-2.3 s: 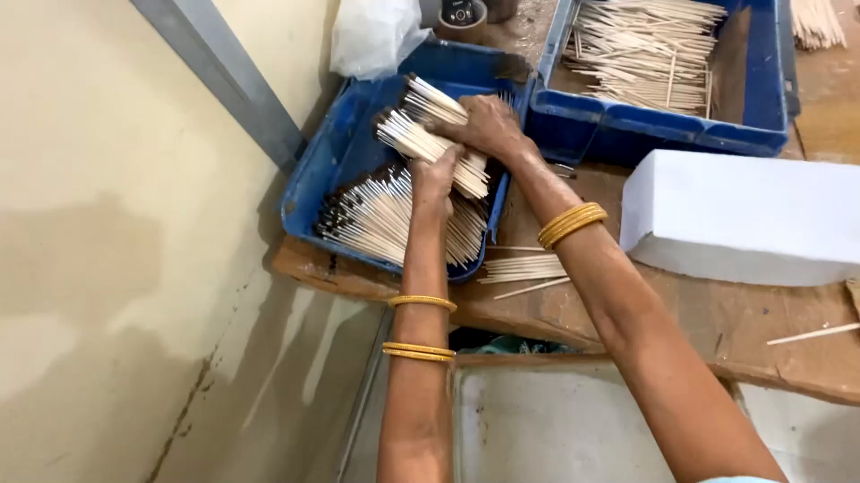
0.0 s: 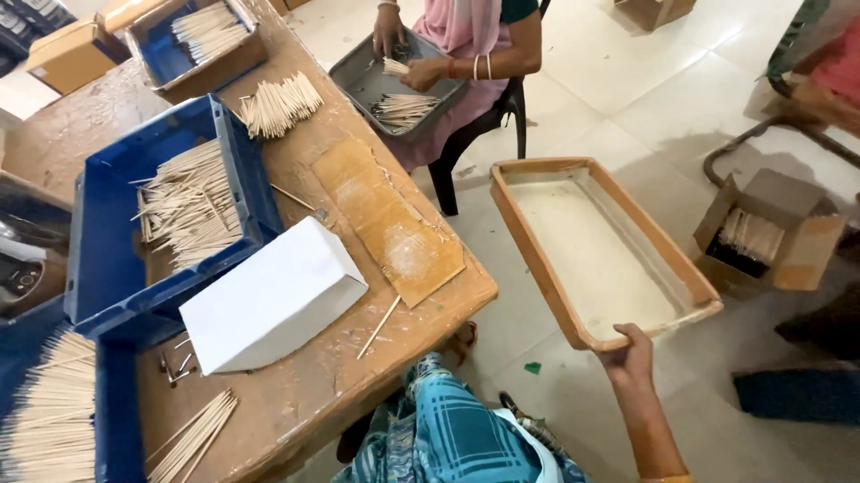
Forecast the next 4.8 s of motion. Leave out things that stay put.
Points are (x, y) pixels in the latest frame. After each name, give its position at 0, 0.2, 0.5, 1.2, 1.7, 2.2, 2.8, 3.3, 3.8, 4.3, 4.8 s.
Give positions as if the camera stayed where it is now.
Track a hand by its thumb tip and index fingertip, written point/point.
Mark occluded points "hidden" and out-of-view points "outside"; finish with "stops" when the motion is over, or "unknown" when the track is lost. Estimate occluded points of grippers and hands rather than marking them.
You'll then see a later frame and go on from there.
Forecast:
tan-rimmed rectangular tray: (601, 250) (564, 229) (528, 214) (489, 194) (495, 190) (510, 208) (593, 266) (613, 406) (492, 452) (459, 465) (439, 468)
small bunch of wooden sticks: (195, 436) (195, 436) (195, 436) (195, 436) (195, 436) (195, 436) (195, 436) (195, 436) (195, 436) (193, 412) outside
right hand: (620, 323)/(617, 321) (584, 286)/(579, 285) (552, 264)/(550, 263) (514, 245)/(524, 247) (514, 247)/(524, 239) (543, 268)/(544, 259) (643, 337)/(643, 324) (768, 468)/(763, 457) (584, 417)/(575, 390) (539, 418)/(522, 389) (463, 455)/(446, 415)

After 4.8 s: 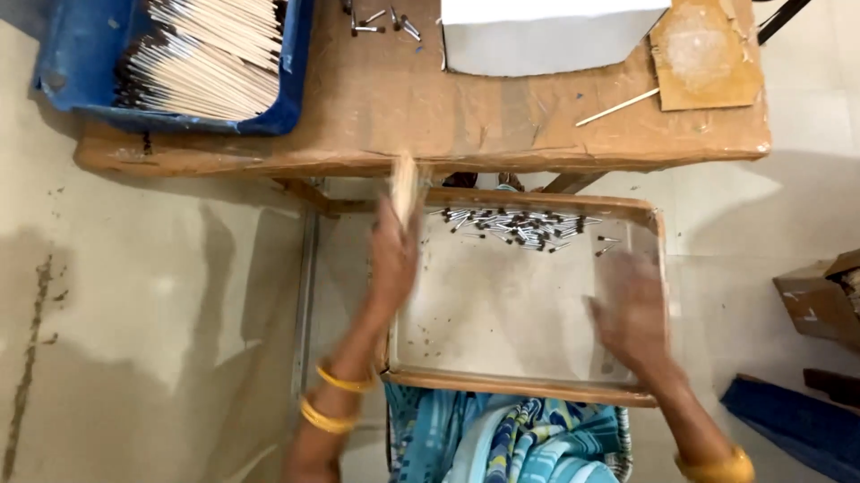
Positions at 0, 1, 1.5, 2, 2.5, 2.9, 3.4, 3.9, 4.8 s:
small bunch of wooden sticks: (403, 199) (459, 297) (457, 313) (455, 327) (479, 327) (474, 320) (492, 330) (487, 327) (451, 310)
pile of metal brush tips: (517, 227) (603, 234) (616, 251) (602, 253) stops
thin wooden paintbrush: hidden hidden hidden hidden hidden hidden (534, 314) (497, 304) (489, 296)
left hand: (411, 202)/(401, 190) (473, 293)/(476, 299) unknown
right hand: (585, 303)/(604, 263) (593, 279)/(595, 246) (592, 244)/(600, 236) (587, 236)/(593, 237) (570, 254)/(567, 247) (568, 255)/(568, 250) (563, 283)/(559, 288) (556, 285)/(549, 274) (519, 311)/(521, 307)

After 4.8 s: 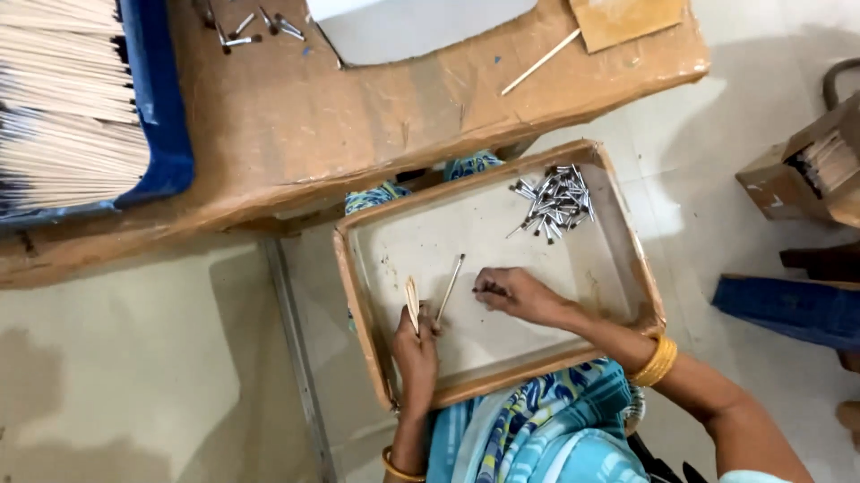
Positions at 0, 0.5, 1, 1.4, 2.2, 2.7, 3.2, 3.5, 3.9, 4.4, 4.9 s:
small bunch of wooden sticks: (414, 311) (507, 271) (489, 296) (461, 303) (466, 306) (478, 297) (477, 294) (476, 296) (473, 295) (474, 290) (428, 304)
large bunch of wooden sticks: outside outside outside outside outside (317, 137) (254, 121) (247, 128) (263, 126) (276, 116) (306, 98)
left hand: (426, 318)/(429, 309) (528, 267)/(535, 234) (508, 307)/(509, 293) (478, 305)/(484, 299) (479, 311)/(483, 306) (492, 301)/(495, 298) (492, 300)/(495, 291) (489, 302)/(494, 296) (486, 302)/(490, 295) (487, 298)/(490, 291) (429, 319)/(429, 307)
right hand: (481, 298)/(482, 293) (548, 257)/(544, 256) (561, 268)/(558, 267) (612, 196)/(607, 170) outside (354, 128)/(327, 97) (276, 185)/(245, 66) (284, 197)/(251, 72) (305, 190)/(268, 93) (309, 200)/(265, 114) (469, 192)/(468, 183)

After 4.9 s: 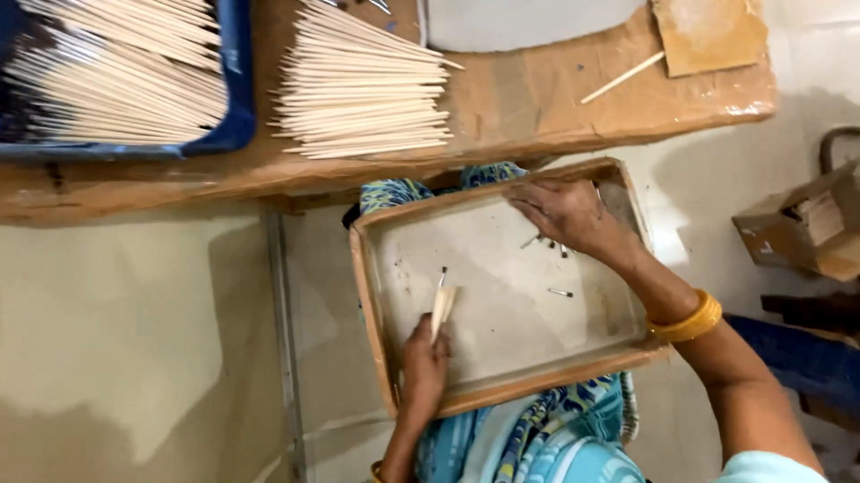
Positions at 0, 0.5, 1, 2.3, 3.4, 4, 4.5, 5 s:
small bunch of wooden sticks: (441, 315) (458, 318) (494, 327) (453, 315) (497, 316) (447, 315) (446, 312) (488, 314)
thin wooden paintbrush: hidden hidden (552, 310) (483, 296) hidden (439, 303) stops
thin wooden paintbrush: hidden hidden hidden hidden (570, 302) (513, 291) (465, 271) (458, 306)
left hand: (439, 331)/(441, 319) (481, 324)/(479, 309) (512, 329)/(521, 319) (471, 314)/(474, 302) (520, 320)/(527, 311) (459, 320)/(466, 318) (447, 328)/(453, 306) (505, 313)/(513, 300)
right hand: (513, 210)/(513, 201) (554, 254)/(546, 243) (561, 272)/(559, 275) (562, 217)/(560, 201) (552, 278)/(549, 282) (549, 213)/(548, 200) (564, 209)/(555, 199) (550, 248)/(547, 247)

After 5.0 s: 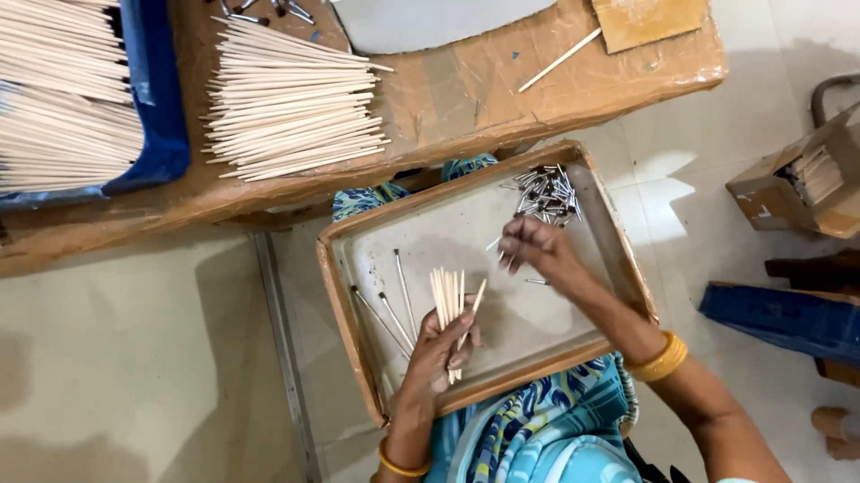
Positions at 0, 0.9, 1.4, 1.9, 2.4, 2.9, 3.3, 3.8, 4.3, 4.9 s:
small bunch of wooden sticks: (449, 317) (421, 322) (435, 324) (459, 321) (421, 322) (445, 320) (447, 318) (452, 315) (427, 321) (446, 325)
left hand: (465, 314)/(474, 300) (417, 334)/(417, 311) (454, 321)/(461, 305) (460, 330)/(464, 305) (431, 332)/(440, 323) (467, 322)/(475, 309) (443, 331)/(441, 310) (464, 323)/(464, 303) (441, 326)/(438, 304) (465, 318)/(478, 308)
right hand: (506, 242)/(504, 241) (473, 246)/(467, 227) (488, 261)/(483, 263) (486, 270)/(487, 277) (504, 192)/(492, 174) (500, 267)/(498, 271) (517, 263)/(499, 247) (511, 231)/(505, 224) (509, 265)/(505, 254) (506, 262)/(498, 266)

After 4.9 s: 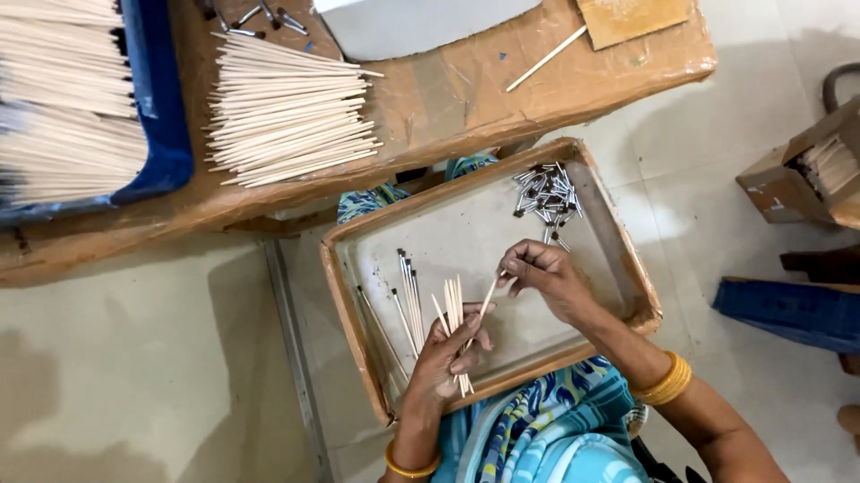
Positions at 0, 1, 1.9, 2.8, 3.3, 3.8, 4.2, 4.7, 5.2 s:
small bunch of wooden sticks: (456, 326) (444, 324) (463, 317) (460, 321) (473, 316) (448, 328) (468, 334) (469, 326) (441, 324)
left hand: (474, 319)/(487, 308) (453, 335)/(460, 329) (486, 328)/(492, 317) (476, 318)/(481, 301) (492, 322)/(497, 306) (457, 332)/(465, 330) (481, 326)/(498, 320) (489, 329)/(500, 321) (449, 334)/(458, 328)
right hand: (513, 262)/(506, 267) (536, 275)/(541, 268) (510, 280)/(509, 283) (531, 230)/(528, 227) (513, 273)/(511, 279) (519, 235)/(520, 227) (517, 275)/(513, 280) (503, 289)/(506, 295) (534, 223)/(523, 210)

